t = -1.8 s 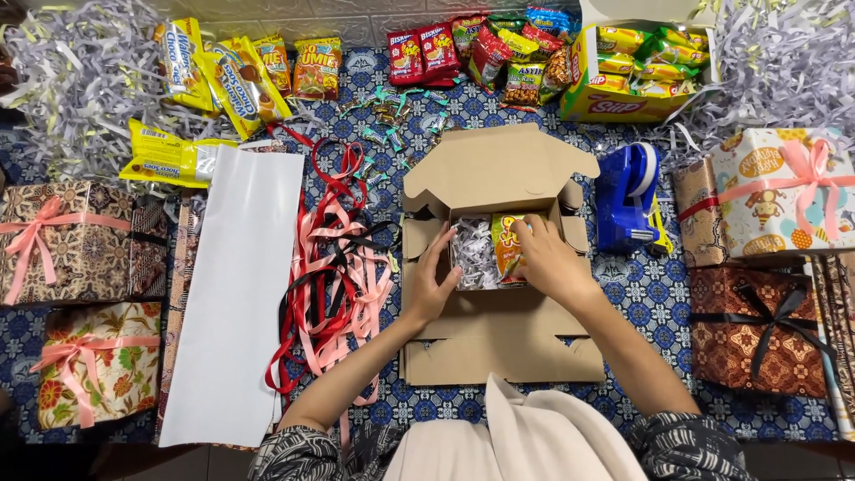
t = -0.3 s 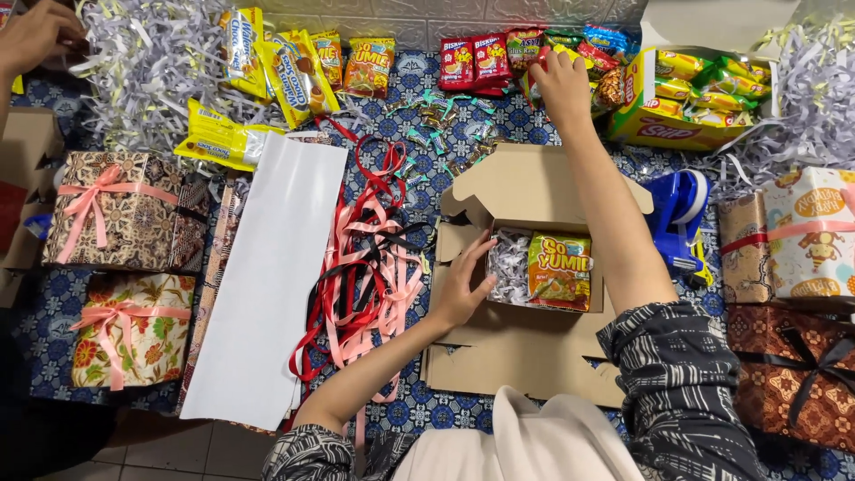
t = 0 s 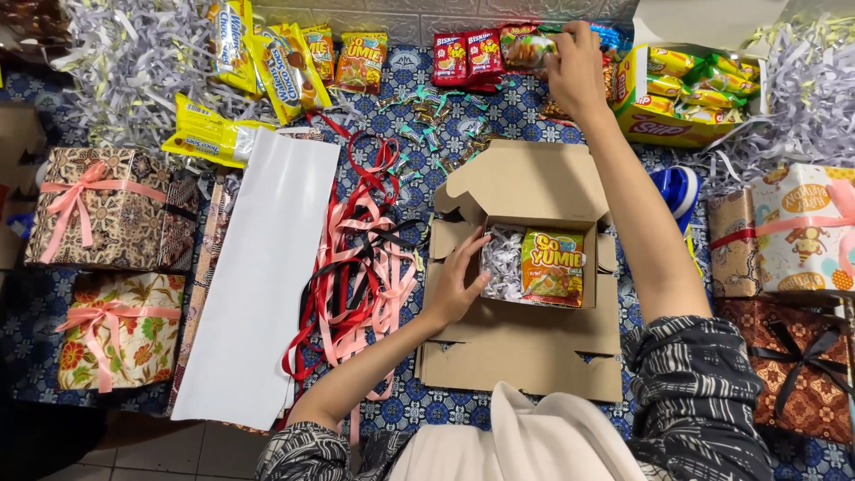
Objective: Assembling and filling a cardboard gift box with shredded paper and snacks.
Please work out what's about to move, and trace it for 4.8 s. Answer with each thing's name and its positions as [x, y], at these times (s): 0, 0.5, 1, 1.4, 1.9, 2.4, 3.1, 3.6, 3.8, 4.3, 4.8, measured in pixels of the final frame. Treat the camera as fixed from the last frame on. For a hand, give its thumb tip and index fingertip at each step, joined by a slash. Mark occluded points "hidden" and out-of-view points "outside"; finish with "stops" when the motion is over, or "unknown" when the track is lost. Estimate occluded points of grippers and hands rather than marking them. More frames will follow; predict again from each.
red-green peanut snack packet: [530, 51] [511, 225] [511, 242] [508, 247] [506, 235] stops
red biscuit packet: [484, 53] [484, 53] [484, 53] [484, 53] [484, 53] [484, 53] [482, 58] [523, 241] [507, 255] [494, 267] [493, 281]
right hand: [550, 51]/[554, 41] [495, 209]/[502, 202] [510, 246]/[526, 222] [504, 252]/[512, 229] [499, 251]/[502, 214] [509, 233]/[501, 209] [494, 64]/[490, 48] [544, 228]/[530, 235] [527, 260]/[518, 251] [497, 278]/[496, 266] [500, 286]/[496, 282]

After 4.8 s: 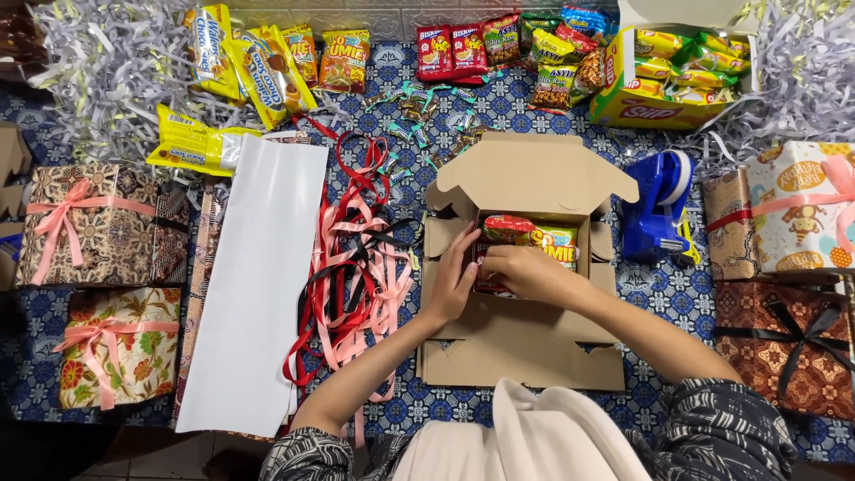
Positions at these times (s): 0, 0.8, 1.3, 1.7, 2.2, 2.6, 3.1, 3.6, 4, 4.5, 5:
yellow-green Siip snack packet: hidden [662, 58] [598, 132] [518, 262] [513, 263] stops
bunch of small teal-brown wrapped candies: hidden hidden hidden hidden hidden hidden [419, 119] [419, 119] [441, 126] [515, 160] [550, 294]
right hand: [496, 278]/[492, 274] [643, 57]/[650, 47] [638, 129]/[627, 119] [535, 252]/[541, 234] [523, 263]/[517, 256] [513, 283]/[509, 252] [484, 212]/[487, 193] [406, 143]/[389, 101] [432, 112]/[426, 114] [505, 152]/[507, 144] [556, 284]/[547, 288]

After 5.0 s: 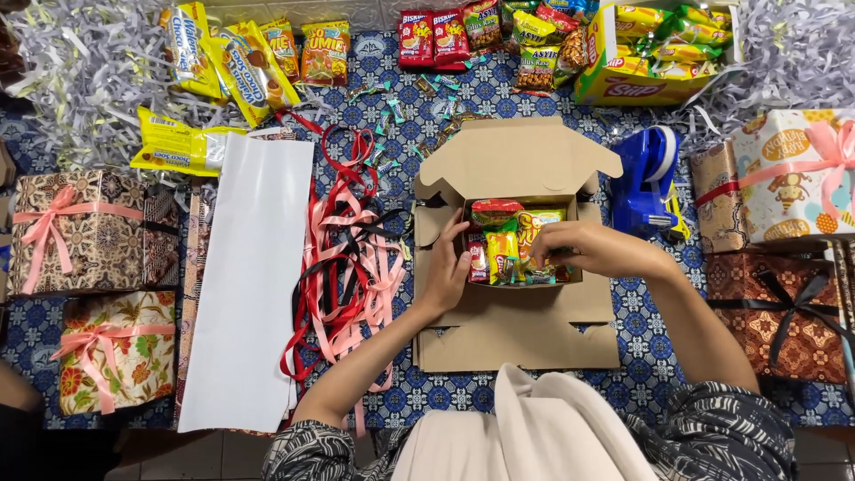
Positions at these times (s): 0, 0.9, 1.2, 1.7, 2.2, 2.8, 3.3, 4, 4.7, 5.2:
patterned cardboard gift box: [522, 240] [522, 240] [522, 240] [522, 240] [522, 239] [523, 240] [524, 230] [519, 215] [513, 218] [506, 220]
left hand: [466, 254]/[468, 226] [468, 253]/[469, 223] [469, 253]/[469, 223] [469, 253]/[469, 224] [469, 254]/[469, 224] [470, 254]/[464, 222] [482, 267]/[486, 258] [470, 258]/[469, 235] [476, 267]/[481, 233] [475, 272]/[472, 226]
right hand: [545, 265]/[536, 269] [521, 252]/[527, 251] [534, 273]/[538, 269] [544, 255]/[541, 245] [551, 265]/[546, 259] [592, 210]/[601, 208] [598, 214]/[600, 194] [586, 247]/[574, 210] [524, 234]/[524, 185] [495, 207]/[507, 159]

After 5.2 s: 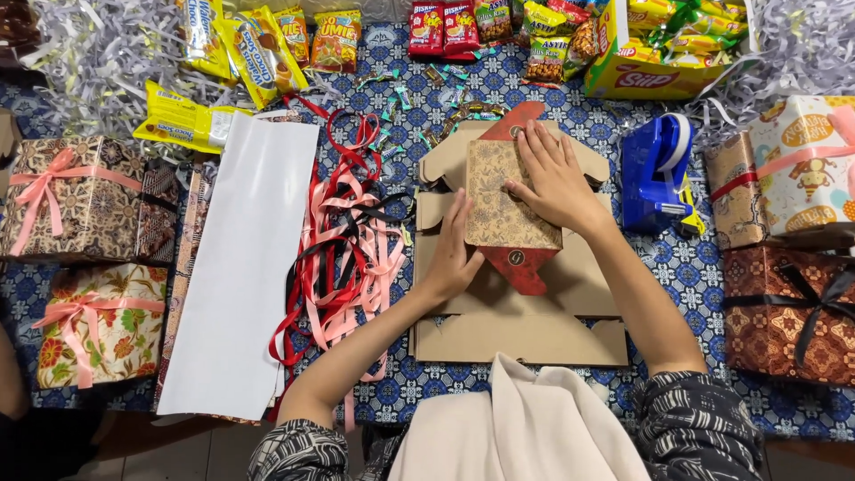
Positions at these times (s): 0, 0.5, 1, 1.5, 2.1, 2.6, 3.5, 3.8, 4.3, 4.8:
patterned cardboard gift box: [513, 198] [518, 195] [514, 194] [520, 185] [522, 185] [519, 195] [510, 198] [515, 152] [539, 188] [531, 174]
left hand: [479, 252]/[477, 201] [483, 248]/[501, 219] [477, 244]/[501, 221] [495, 251]/[506, 246] [491, 257]/[509, 248] [453, 245]/[459, 245] [464, 225]/[432, 204] [486, 242]/[459, 213] [474, 244]/[470, 213] [481, 241]/[501, 211]
right hand: [502, 184]/[516, 135] [557, 186]/[553, 133] [510, 265]/[513, 201] [526, 244]/[541, 198] [524, 245]/[540, 198] [540, 259]/[524, 214] [584, 212]/[574, 191] [589, 201]/[599, 156] [627, 198]/[618, 179] [613, 205]/[583, 226]

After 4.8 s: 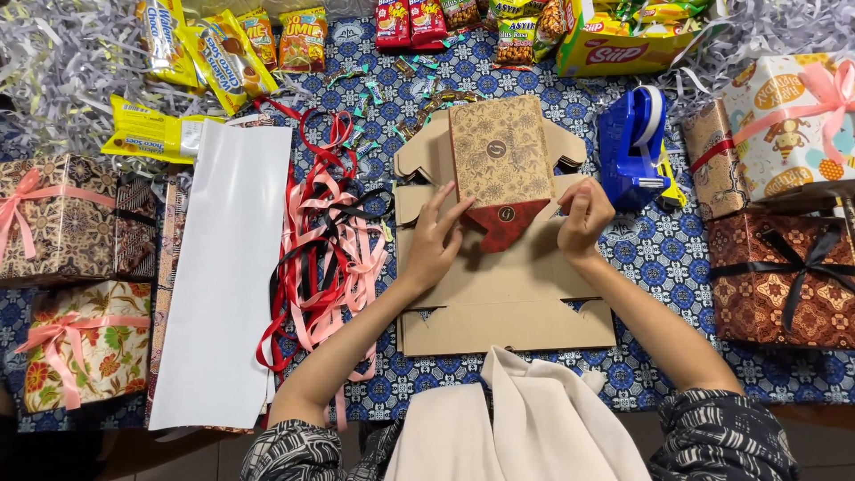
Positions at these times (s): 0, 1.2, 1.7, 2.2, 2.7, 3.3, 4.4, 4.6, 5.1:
patterned cardboard gift box: [501, 158] [500, 152] [502, 152] [492, 191] [504, 187] [498, 181] stops
left hand: [458, 230]/[473, 198] [463, 231]/[470, 193] [463, 232]/[470, 195] [439, 218]/[397, 180] [444, 221]/[443, 177] [451, 227]/[438, 175] [436, 214]/[437, 209] [456, 227]/[460, 223] [500, 237]/[500, 233]
right hand: [586, 183]/[559, 207] [529, 205]/[536, 212] [511, 201]/[540, 199] [471, 281]/[470, 258] [498, 226]/[501, 190] [490, 224]/[479, 199] [534, 232]/[518, 199] [531, 246]/[512, 196] [529, 241]/[507, 191]

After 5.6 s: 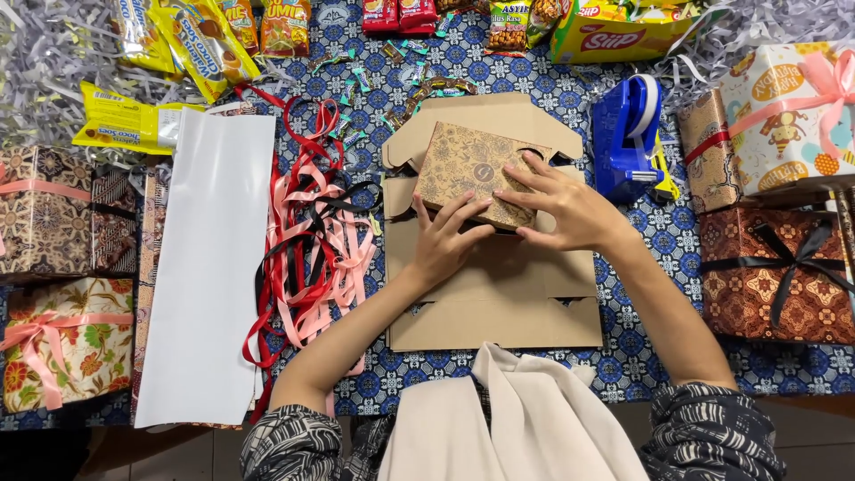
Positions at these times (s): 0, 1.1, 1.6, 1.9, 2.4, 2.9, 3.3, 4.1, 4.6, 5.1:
patterned cardboard gift box: [482, 176] [487, 171] [487, 169] [489, 169] [488, 169] [489, 173] [492, 173] [491, 162] [489, 163] [492, 138]
left hand: [488, 232]/[492, 228] [442, 212]/[425, 186] [441, 207]/[426, 183] [432, 204]/[418, 174] [438, 202]/[429, 175] [440, 201]/[441, 195] [480, 222]/[454, 189] [480, 207]/[481, 200] [477, 207]/[474, 200] [448, 199]/[446, 182]
right hand: [518, 232]/[496, 195] [456, 218]/[445, 171] [462, 212]/[440, 180] [462, 212]/[441, 181] [463, 210]/[442, 179] [478, 195]/[461, 170] [483, 241]/[462, 177] [530, 202]/[519, 178] [484, 212]/[481, 181] [496, 168]/[477, 152]

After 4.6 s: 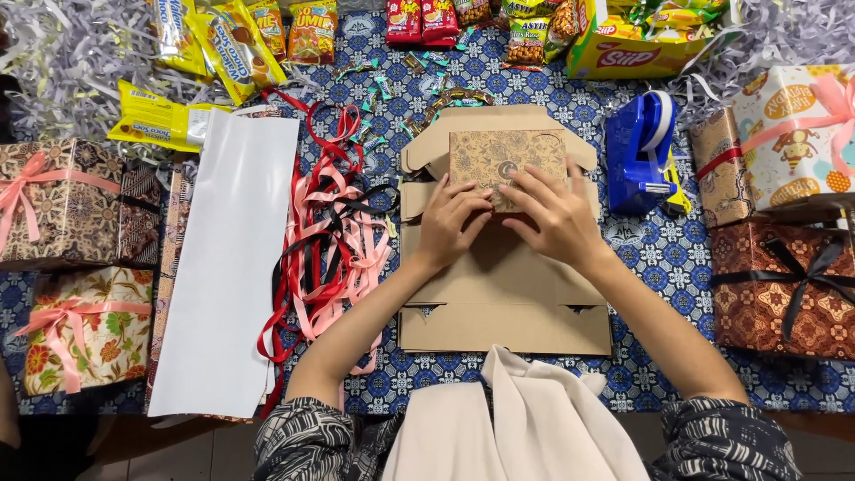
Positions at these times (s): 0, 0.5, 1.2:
patterned cardboard gift box: [508, 171] [512, 147] [558, 104]
left hand: [494, 213]/[491, 206] [466, 205]/[466, 188] [467, 209]/[482, 208]
right hand: [501, 218]/[500, 187] [514, 176]/[496, 160] [543, 125]/[583, 102]

